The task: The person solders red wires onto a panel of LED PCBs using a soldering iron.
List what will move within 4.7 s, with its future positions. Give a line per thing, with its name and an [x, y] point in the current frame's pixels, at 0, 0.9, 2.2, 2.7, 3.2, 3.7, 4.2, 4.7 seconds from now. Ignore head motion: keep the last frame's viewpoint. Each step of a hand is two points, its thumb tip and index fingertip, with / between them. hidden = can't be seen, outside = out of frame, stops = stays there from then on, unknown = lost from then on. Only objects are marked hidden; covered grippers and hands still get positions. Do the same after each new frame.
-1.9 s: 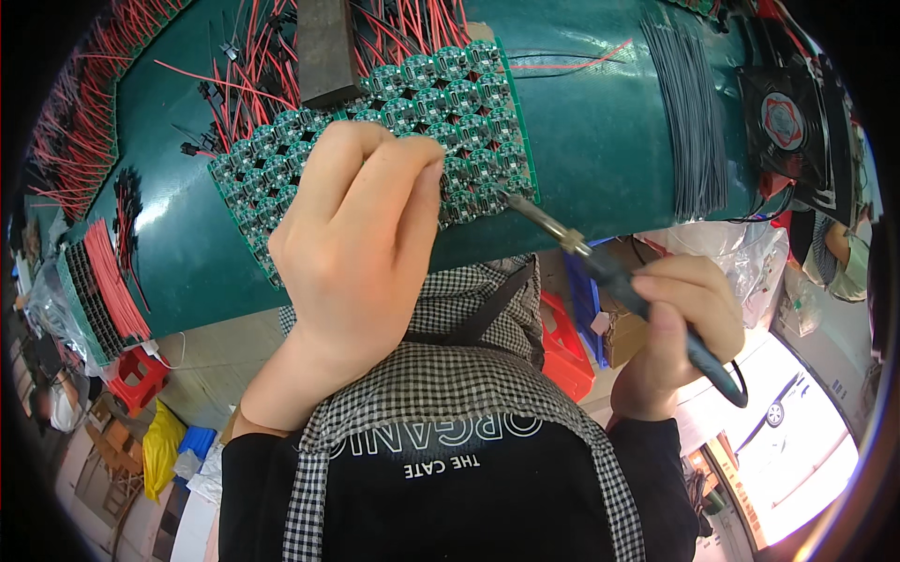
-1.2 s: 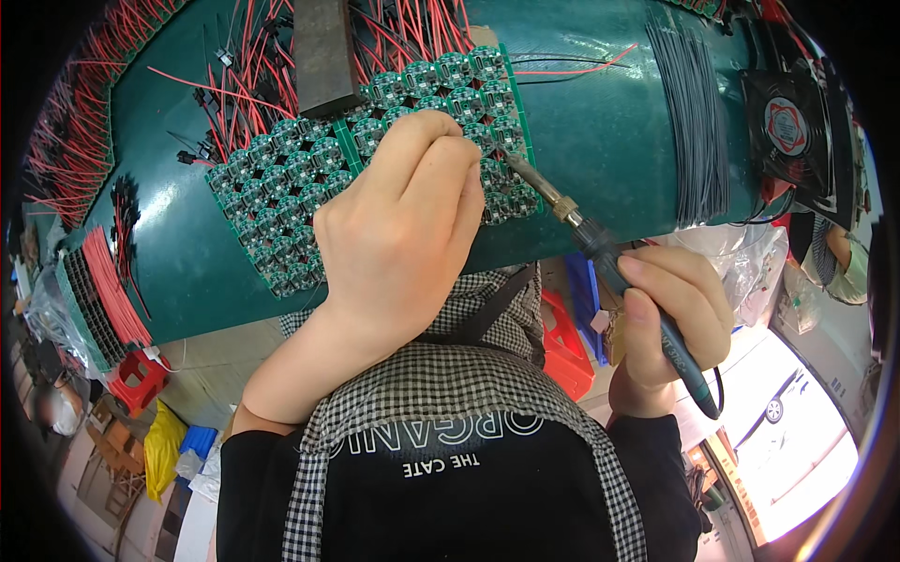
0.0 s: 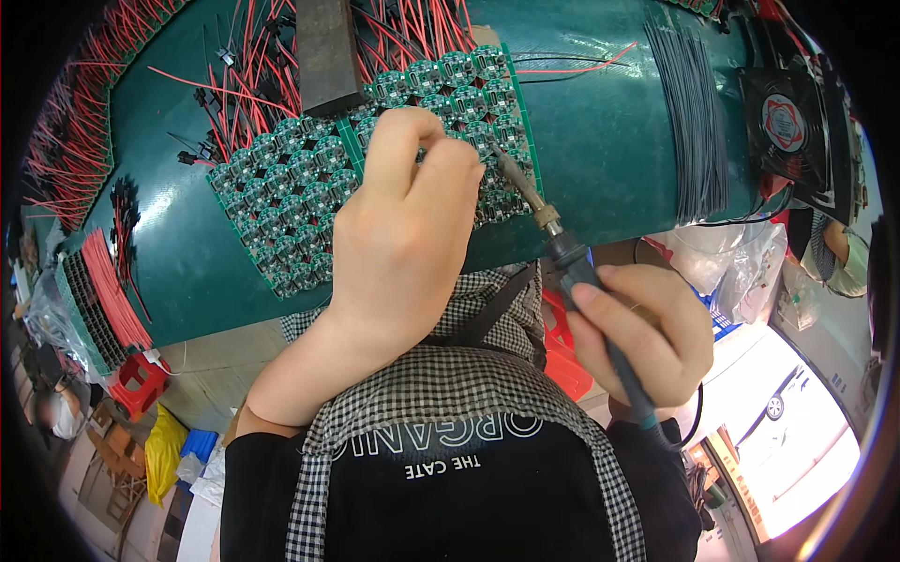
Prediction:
soldering iron: [577, 270] [606, 286] [619, 317] [623, 240] [610, 233] [609, 247] [600, 245] [602, 257]
thin solder wire: [487, 159] hidden hidden hidden [475, 131] stops
left hand: [456, 175]/[462, 165] [65, 135]/[55, 134] [426, 149]/[431, 131] [446, 157]/[444, 147] [444, 157]/[450, 145] [444, 154]/[447, 144] [447, 151]/[449, 140] [451, 151]/[446, 142]
right hand: [574, 309]/[585, 287] [615, 312]/[630, 290] [632, 349]/[645, 325] [645, 270]/[655, 240] [625, 260]/[639, 231] [626, 276]/[641, 245] [618, 279]/[629, 241] [617, 285]/[636, 255]

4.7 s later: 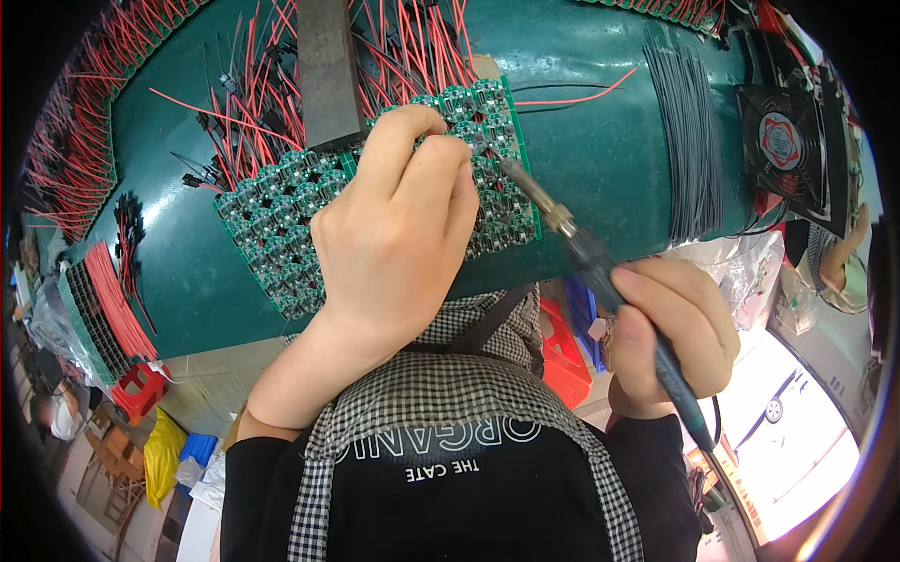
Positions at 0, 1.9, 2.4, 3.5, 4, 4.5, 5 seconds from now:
soldering iron: [595, 270] [623, 253] [607, 234] [596, 239] [566, 246] [587, 230] [549, 257]
thin solder wire: [480, 152] hidden [453, 120] [455, 125] [458, 125] hidden hidden
right hand: [608, 296]/[626, 269] [643, 282]/[657, 249] [635, 254]/[642, 232] [622, 264]/[635, 239] [574, 273]/[586, 247] [597, 257]/[612, 228] [555, 282]/[558, 262]

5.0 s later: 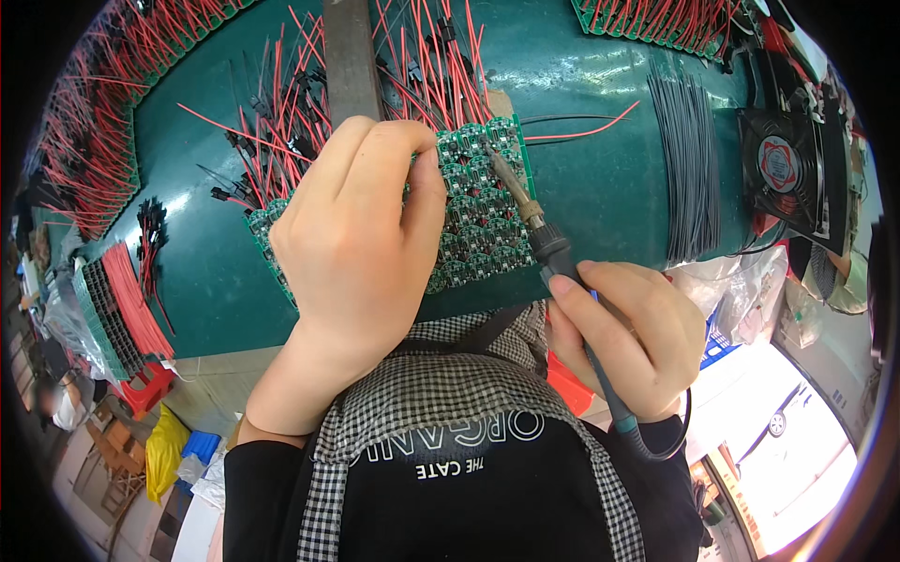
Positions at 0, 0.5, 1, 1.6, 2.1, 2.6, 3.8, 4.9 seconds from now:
soldering iron: [560, 270] [627, 269] [623, 248] [592, 256] [608, 244] [615, 246] [594, 284] [610, 294]
thin solder wire: hidden hidden [498, 138] [504, 145] [503, 148] [504, 149] [516, 181] [518, 204]
left hand: [422, 160]/[421, 150] [432, 164]/[437, 150] [470, 172]/[472, 161] [482, 168]/[481, 155] [481, 170]/[481, 161] [484, 171]/[481, 158] [489, 192]/[493, 188] [498, 220]/[499, 211]
right hand: [564, 292]/[567, 276] [633, 296]/[649, 275] [647, 263]/[652, 247] [600, 285]/[613, 264] [619, 269]/[629, 249] [631, 266]/[637, 242] [595, 310]/[609, 294] [626, 313]/[637, 300]

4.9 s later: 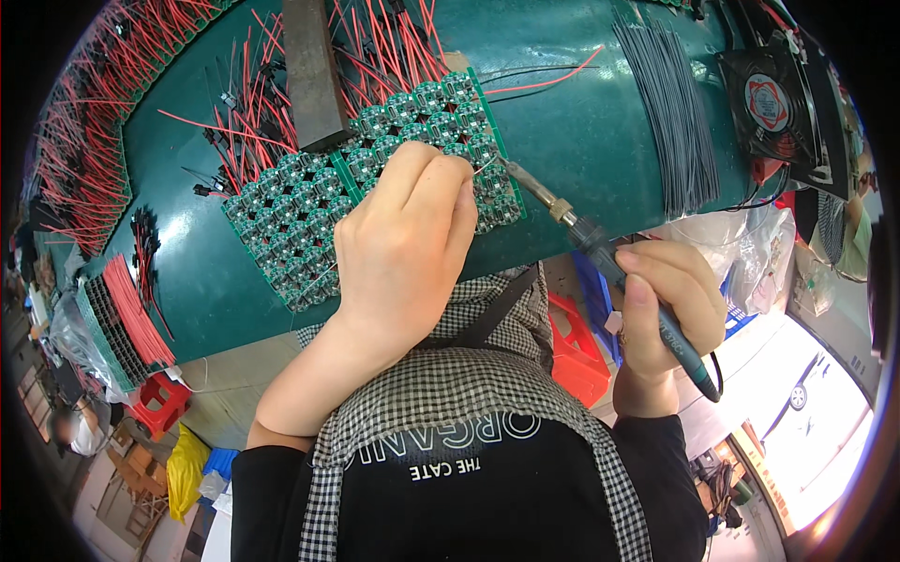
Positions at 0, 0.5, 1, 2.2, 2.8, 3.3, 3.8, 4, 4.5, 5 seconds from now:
soldering iron: [598, 253] [587, 259] [622, 229] [624, 256] [618, 289] [589, 303] [589, 305] [583, 306] [644, 254] [641, 242]
thin solder wire: [482, 167] [487, 167] [490, 168] [498, 192] [510, 209] [518, 201] [488, 207] [489, 211] [359, 224] [204, 240]
left hand: [464, 187]/[461, 177] [468, 183]/[465, 176] [471, 186]/[469, 178] [477, 206]/[476, 199] [491, 224]/[490, 216] [494, 220]/[492, 224] [465, 228]/[468, 216] [461, 230]/[464, 218] [336, 236]/[332, 227] [204, 249]/[204, 247]
right hand: [619, 273]/[628, 256] [594, 285]/[607, 268] [641, 247]/[642, 227] [635, 278]/[637, 257] [643, 303]/[643, 288] [580, 328]/[594, 321] [581, 324]/[591, 320] [580, 327]/[590, 323] [669, 270]/[668, 254] [656, 263]/[660, 240]

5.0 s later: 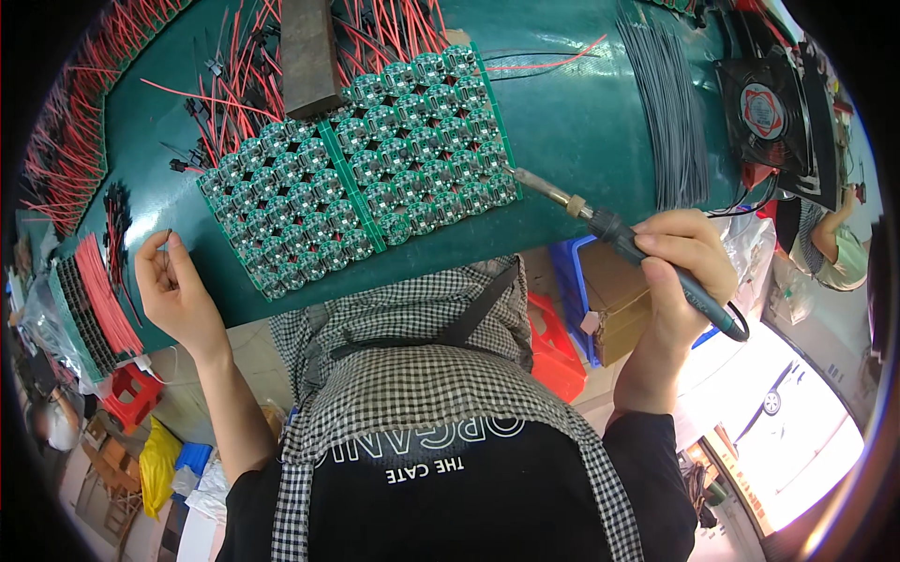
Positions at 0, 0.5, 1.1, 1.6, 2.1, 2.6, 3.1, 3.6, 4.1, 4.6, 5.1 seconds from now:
soldering iron: [622, 239] [673, 264] [628, 232] [630, 236] [822, 155] [760, 50] hidden hidden hidden hidden hidden
thin solder wire: [172, 229] [184, 223] [191, 221] [188, 218] [195, 215] [264, 313] [490, 502] [554, 313] hidden hidden hidden
green PCB panel with red wires: [354, 171] [354, 171] [354, 171] [354, 171] [354, 171] [354, 171] [354, 171] [354, 171] [351, 173] [202, 495] [117, 497]
dark metal bar: [308, 53] [308, 53] [308, 53] [308, 53] [308, 53] [308, 53] [308, 53] [308, 53] outside [686, 126] [584, 96]
left hand: [171, 238]/[171, 236] [180, 229]/[183, 224] [188, 226]/[187, 227] [189, 232]/[186, 230] [191, 222]/[188, 224] [189, 215]/[189, 211] outside/[450, 543] [371, 217]/[338, 107] [378, 213]/[369, 103] [249, 488]/[182, 357] [150, 504]/[126, 492]
right hand: [637, 260]/[641, 237] [744, 296]/[700, 257] [672, 232]/[655, 236] [679, 238]/[661, 243] unknown

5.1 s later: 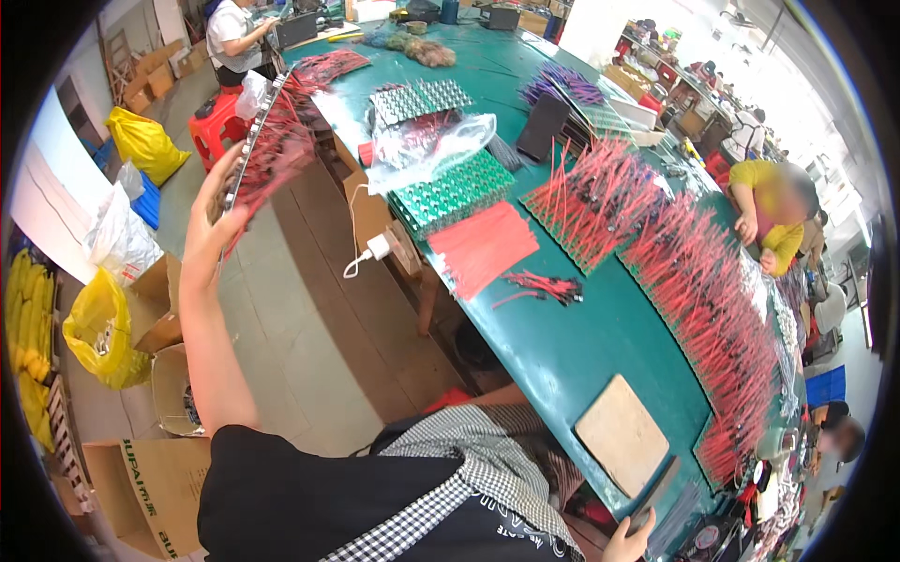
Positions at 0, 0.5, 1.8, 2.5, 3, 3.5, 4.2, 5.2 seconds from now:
green PCB panel with red wires: [257, 145] [429, 77] [444, 47] hidden hidden hidden hidden hidden
green PCB panel with red wires: [731, 443] [731, 443] [731, 443] [731, 443] [731, 443] [714, 452] [693, 428] [650, 413]
left hand: [245, 216]/[240, 157] [416, 109]/[408, 68] [442, 84]/[434, 47] [569, 389]/[617, 362] [680, 417]/[682, 400] [678, 414]/[686, 401] [645, 383]/[658, 367] [567, 328]/[617, 338]
right hand: [627, 520]/[653, 513] [627, 521]/[651, 517] [621, 525]/[642, 521] [626, 524]/[648, 510] [714, 481]/[717, 476] [709, 478]/[708, 472] [690, 458]/[691, 446] [658, 442]/[663, 424]

